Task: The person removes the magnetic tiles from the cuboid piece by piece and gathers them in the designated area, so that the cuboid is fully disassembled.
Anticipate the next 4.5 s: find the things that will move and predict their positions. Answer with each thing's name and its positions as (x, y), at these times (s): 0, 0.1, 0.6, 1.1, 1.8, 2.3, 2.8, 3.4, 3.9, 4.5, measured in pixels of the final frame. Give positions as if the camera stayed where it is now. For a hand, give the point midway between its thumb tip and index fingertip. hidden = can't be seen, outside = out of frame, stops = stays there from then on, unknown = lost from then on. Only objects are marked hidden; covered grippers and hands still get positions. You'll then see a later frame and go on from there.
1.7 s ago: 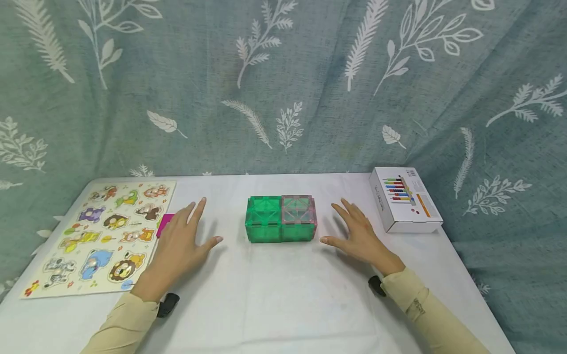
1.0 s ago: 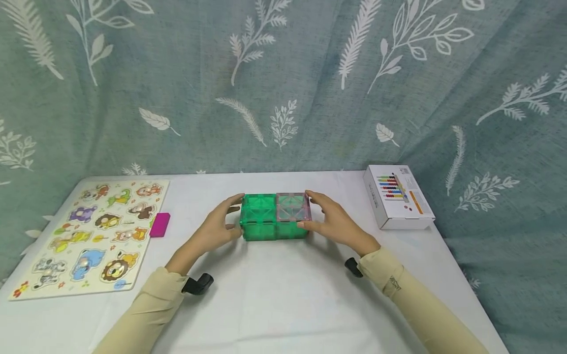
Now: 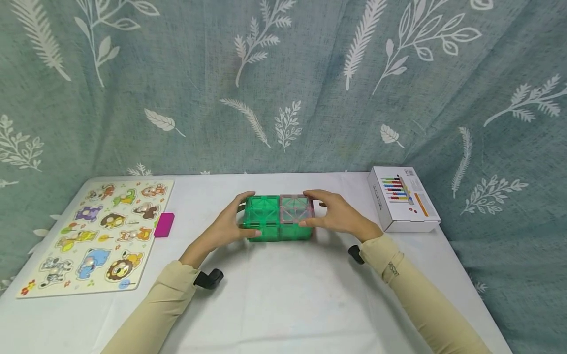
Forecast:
pink square magnetic tile: (297, 208) (297, 209) (296, 211) (293, 218) (293, 219) (292, 220) (292, 216) (292, 200) stops
right hand: (291, 207) (291, 207) (291, 209) (289, 217) (289, 220) (288, 221) (288, 217) (292, 193) (283, 200) (281, 202)

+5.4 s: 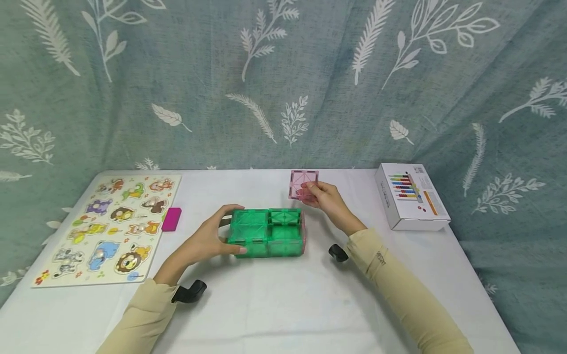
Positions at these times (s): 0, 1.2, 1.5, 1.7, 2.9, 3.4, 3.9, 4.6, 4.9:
green magnetic tile cuboid: (260, 234) (241, 244) (241, 243) (242, 244) (249, 240) stops
pink square magnetic tile: (304, 184) (285, 181) (284, 181) (282, 183) stops
pink square magnetic tile: (304, 234) (304, 234) (304, 234) (304, 234) (304, 234) (288, 239) stops
left hand: (235, 227) (216, 239) (216, 239) (216, 239) (222, 235) stops
right hand: (294, 184) (284, 178) (283, 182) (282, 183) (262, 206) (267, 218) (270, 219) stops

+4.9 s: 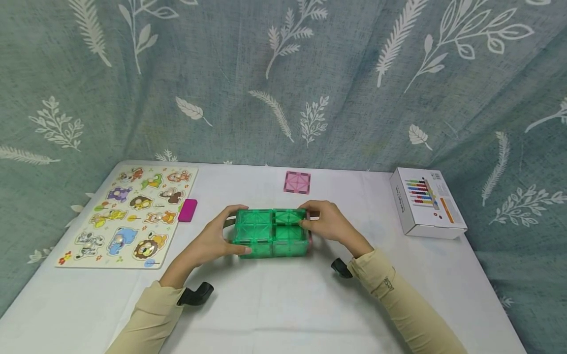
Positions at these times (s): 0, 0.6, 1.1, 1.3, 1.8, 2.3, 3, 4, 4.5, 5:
pink square magnetic tile: (310, 238) (314, 238) (317, 238) (318, 238) (321, 241) (325, 242) (331, 200) (329, 185) stops
right hand: (288, 216) (294, 219) (300, 221) (300, 223) (300, 228) (310, 229) (326, 194) (328, 183) (328, 182) (311, 176)

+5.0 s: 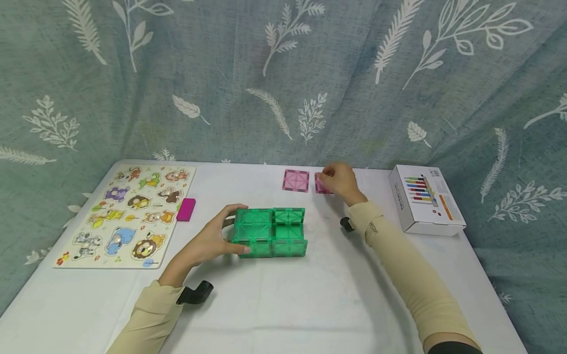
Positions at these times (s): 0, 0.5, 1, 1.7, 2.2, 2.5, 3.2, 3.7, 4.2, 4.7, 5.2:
right hand: (310, 174) (285, 192) (280, 191) (310, 184) (309, 183) (305, 179) (270, 206) (269, 225) (271, 230) stops

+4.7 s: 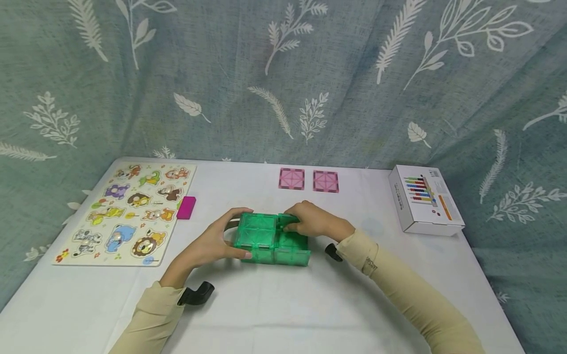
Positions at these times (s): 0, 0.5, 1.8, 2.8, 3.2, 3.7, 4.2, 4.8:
green square magnetic tile: (290, 221) (290, 221) (321, 205) (362, 183) (359, 181) stops
right hand: (272, 229) (272, 229) (311, 204) (355, 181) stops

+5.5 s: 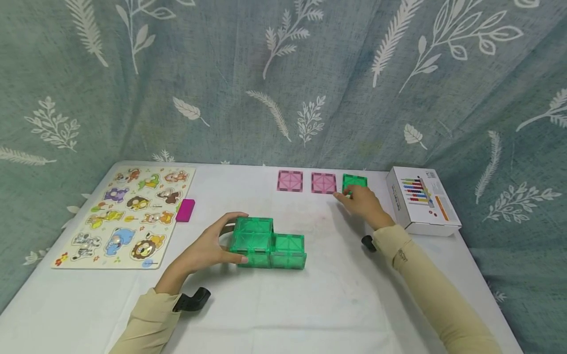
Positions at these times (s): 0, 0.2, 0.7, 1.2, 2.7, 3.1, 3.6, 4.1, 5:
green square magnetic tile: (287, 261) (287, 261) (287, 261) (284, 256) (281, 268) (283, 273) (286, 279) (296, 251) (301, 217)
right hand: (328, 195) (314, 200) (280, 220) (261, 258) (263, 271) (264, 275) (270, 281) (286, 247) (296, 203)

